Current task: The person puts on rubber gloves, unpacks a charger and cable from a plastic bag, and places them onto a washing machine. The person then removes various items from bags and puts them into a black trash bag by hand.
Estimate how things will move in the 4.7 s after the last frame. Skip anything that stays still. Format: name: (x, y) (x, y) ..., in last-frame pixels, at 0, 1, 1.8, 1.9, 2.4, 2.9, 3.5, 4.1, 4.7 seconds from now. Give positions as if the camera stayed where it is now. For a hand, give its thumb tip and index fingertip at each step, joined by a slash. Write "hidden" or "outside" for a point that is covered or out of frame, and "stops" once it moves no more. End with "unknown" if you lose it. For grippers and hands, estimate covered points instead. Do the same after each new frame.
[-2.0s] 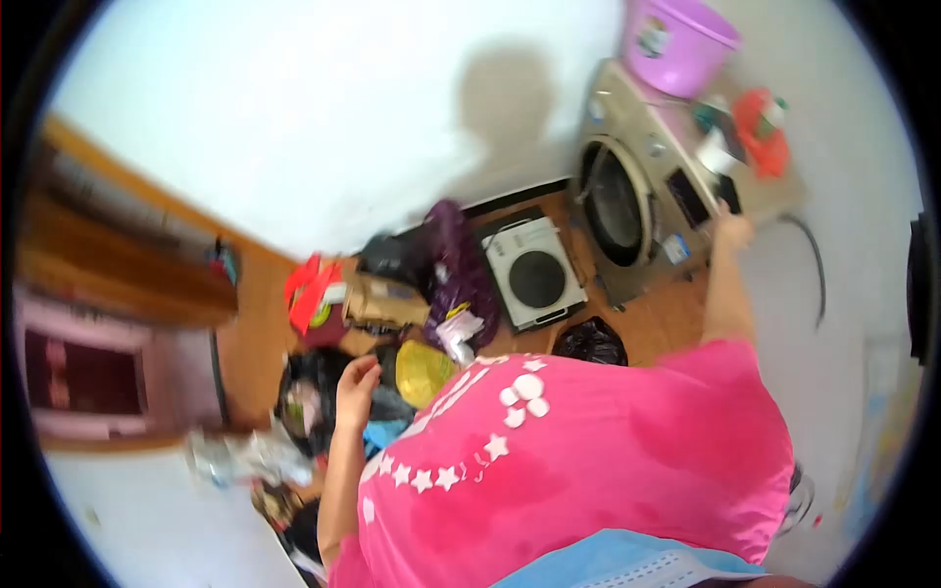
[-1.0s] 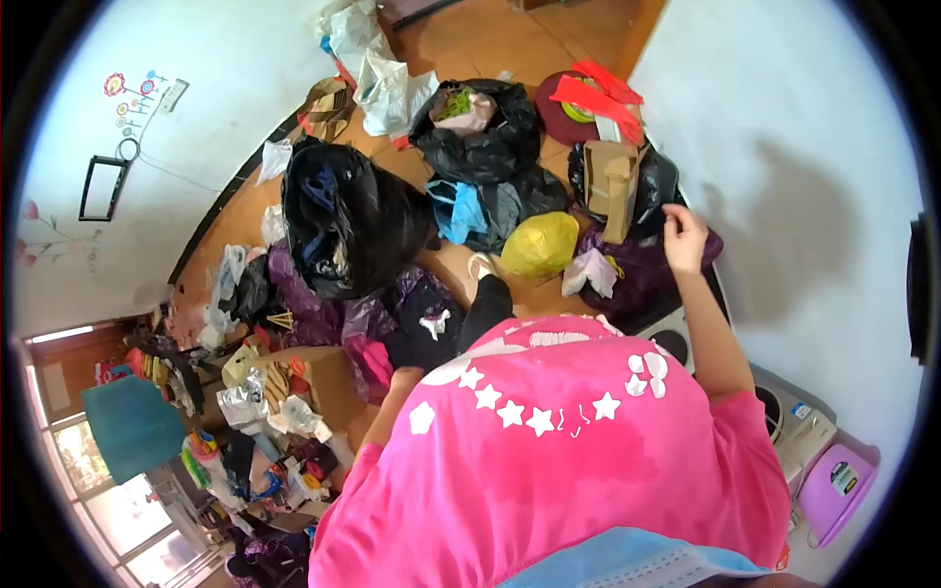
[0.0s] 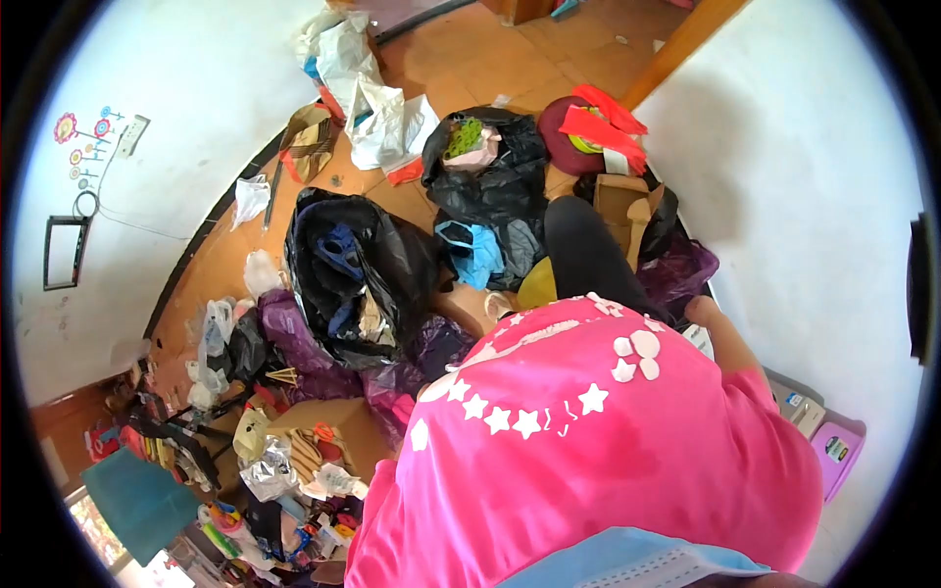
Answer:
left hand: (440, 382)/(439, 384) (483, 99)/(477, 100) (449, 34)/(446, 42) (448, 17)/(445, 23) (443, 86)/(443, 95) (565, 46)/(571, 51) (557, 23)/(561, 26) (558, 83)/(564, 89) (564, 117)/(566, 127)
right hand: (687, 315)/(686, 317) (647, 50)/(644, 49) outside outside outside (380, 15)/(375, 16) (409, 39)/(401, 42) (462, 54)/(460, 54) (439, 65)/(440, 64)

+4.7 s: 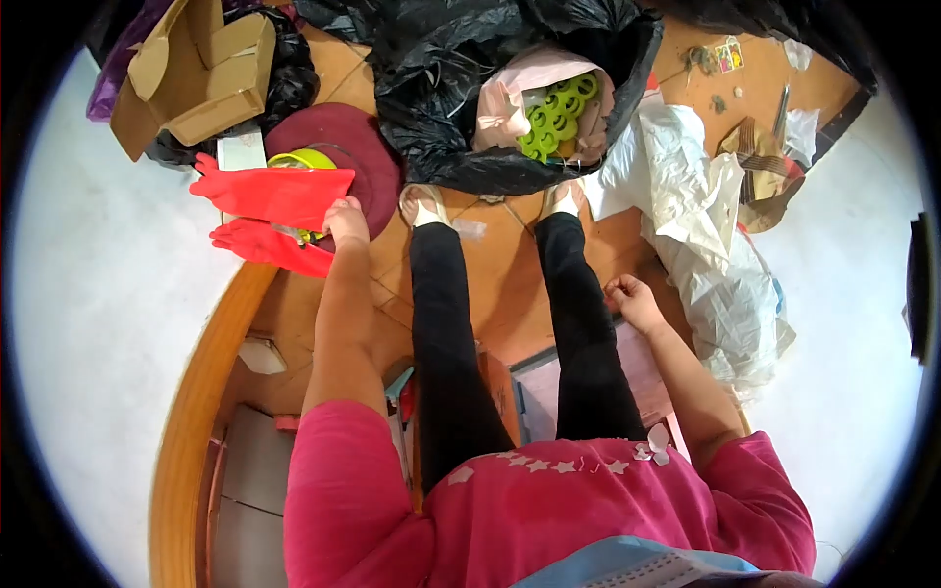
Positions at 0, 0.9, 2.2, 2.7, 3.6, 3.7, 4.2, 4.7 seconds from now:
red rubber glove: (279, 193) (183, 239) (677, 349) (717, 347) (738, 331) (752, 334) hidden hidden
left hand: (350, 216)/(343, 196) (172, 274)/(152, 247) (642, 412)/(689, 366) (686, 448)/(742, 412) (701, 453)/(772, 420) (702, 455)/(774, 420) (587, 369)/(596, 331) (374, 303)/(369, 297)
right hand: (609, 291)/(608, 292) (513, 303)/(515, 287) (571, 235)/(547, 204) (579, 168)/(569, 151) (615, 152)/(623, 142) (636, 156)/(636, 157) (562, 120)/(559, 120) (578, 118)/(581, 115)

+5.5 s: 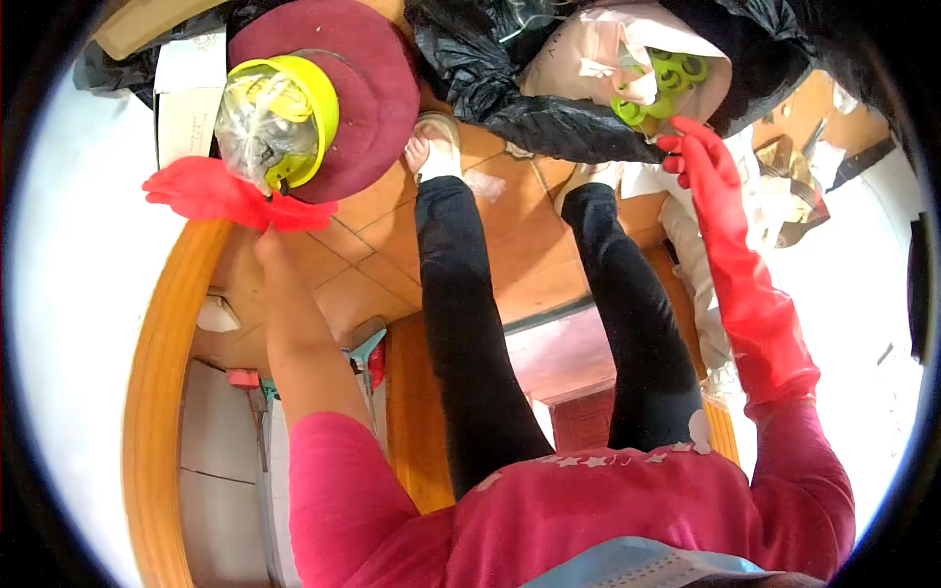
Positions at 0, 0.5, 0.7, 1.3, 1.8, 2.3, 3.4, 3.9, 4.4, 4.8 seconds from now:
red rubber glove: (238, 200) (273, 325) (393, 489) (775, 402) (753, 219) (795, 243) hidden hidden hidden hidden
left hand: (269, 215)/(267, 220) (253, 337)/(256, 337) (294, 439)/(297, 441) (533, 427)/(529, 413) (433, 274)/(421, 246) (419, 322)/(429, 266) unknown
right hand: (691, 140)/(678, 123) (616, 228)/(597, 200) (585, 274)/(553, 248) (788, 209)/(757, 118) unknown

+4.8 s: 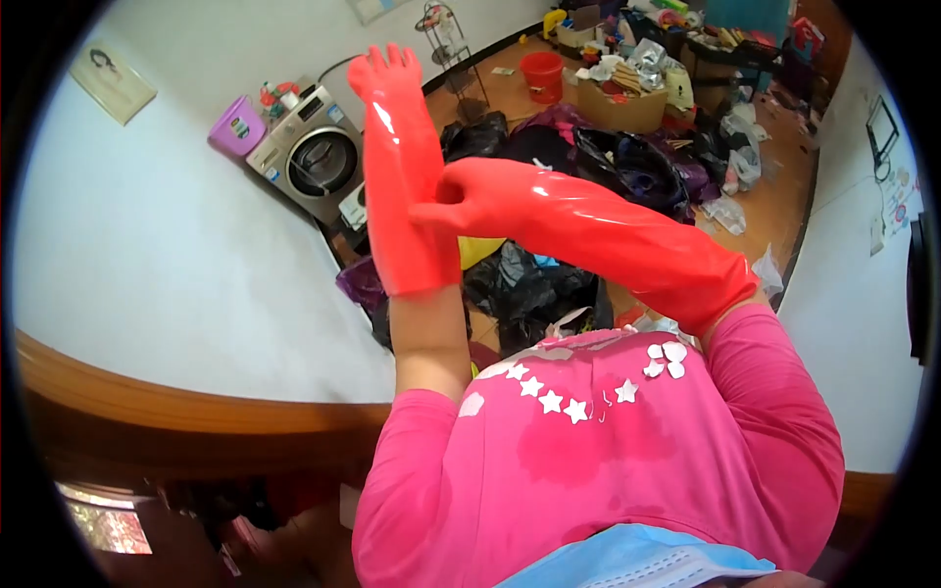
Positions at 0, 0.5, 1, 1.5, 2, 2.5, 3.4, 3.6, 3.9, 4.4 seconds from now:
red rubber glove: (403, 176) (430, 233) (405, 272) (431, 276) (434, 306) hidden hidden hidden hidden hidden
clear plastic bag with white items: hidden hidden hidden hidden hidden hidden (559, 339) (562, 339) (574, 337) (585, 335)
left hand: (356, 56)/(362, 47) (419, 142)/(423, 144) (405, 198)/(415, 203) (438, 189)/(438, 190) (425, 213)/(427, 205) (510, 358)/(503, 364) (550, 339)/(545, 340) (544, 332)/(539, 335) stops
right hand: (428, 206)/(445, 201) (435, 274)/(451, 286) (475, 261)/(485, 283) (449, 295)/(466, 321) (466, 333)/(486, 356) (568, 347)/(565, 359) (560, 334)/(560, 342) (569, 343)/(571, 346) (586, 345)/(588, 345) (609, 342)/(604, 341)

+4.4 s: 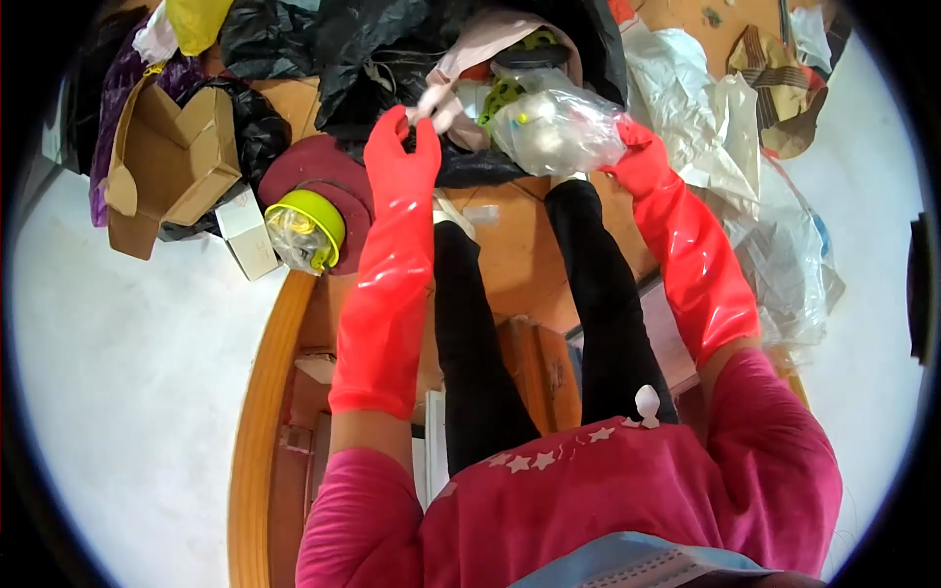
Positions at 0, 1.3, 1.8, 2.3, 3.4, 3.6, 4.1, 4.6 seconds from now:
pale pink bag: (485, 51) hidden (508, 62) stops
clear plastic bag with white items: (556, 129) (524, 130) (462, 131) (360, 162) (326, 183) (334, 177) (342, 177) (346, 175)
left hand: (429, 123)/(411, 118) (459, 139)/(477, 138) (398, 157)/(414, 152) (352, 229)/(342, 219) (309, 238)/(306, 232) (290, 240)/(303, 220) (290, 236)/(311, 214) (297, 236)/(315, 218)
right hand: (614, 132)/(595, 117) (590, 142)/(583, 126) (561, 122)/(554, 103) (464, 132)/(457, 117) (440, 100)/(411, 118) (437, 112)/(413, 131) (437, 140)/(418, 138) (433, 150)/(417, 135)

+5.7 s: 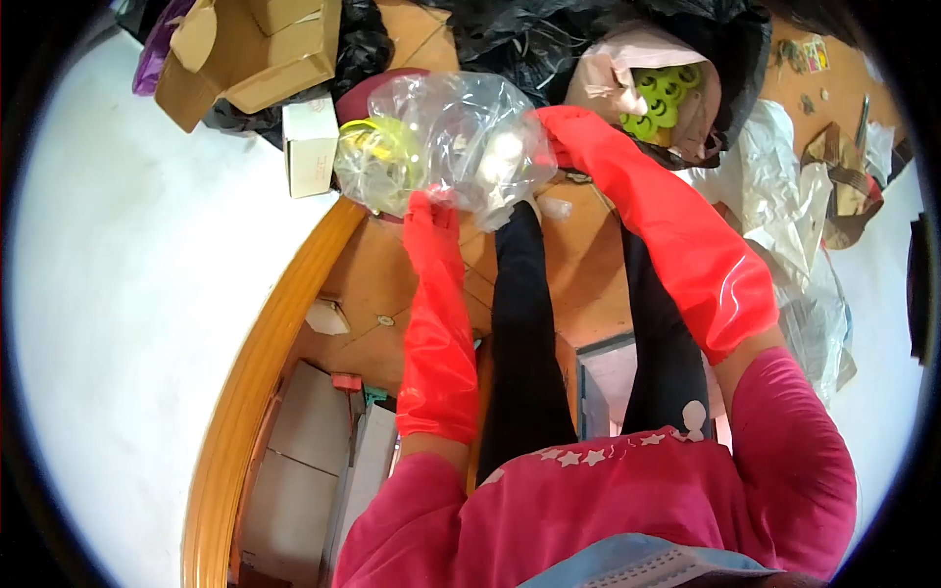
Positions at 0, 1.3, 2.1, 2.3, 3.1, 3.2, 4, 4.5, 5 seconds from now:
pale pink bag: (640, 85) (640, 85) (639, 72) (633, 69) (607, 72) (607, 62) (620, 67) (629, 70) (630, 63)
clear plastic bag with white items: (459, 144) (390, 143) (415, 115) stops
black game controller with blue buttons: hidden hidden hidden hidden (660, 56) (663, 58) (664, 123) (697, 142) (723, 169)
left hand: (414, 198)/(428, 191) (458, 175)/(461, 165) (489, 147)/(474, 131) (578, 113)/(544, 79) (603, 47)/(579, 49) (603, 47)/(579, 49) unknown
right hand: (535, 113)/(521, 118) (428, 118)/(427, 114) (620, 98)/(615, 79) (588, 89)/(574, 65) (685, 54)/(675, 37) (683, 58)/(676, 40) (682, 138)/(683, 121) (717, 166)/(711, 161) (740, 203)/(736, 186)

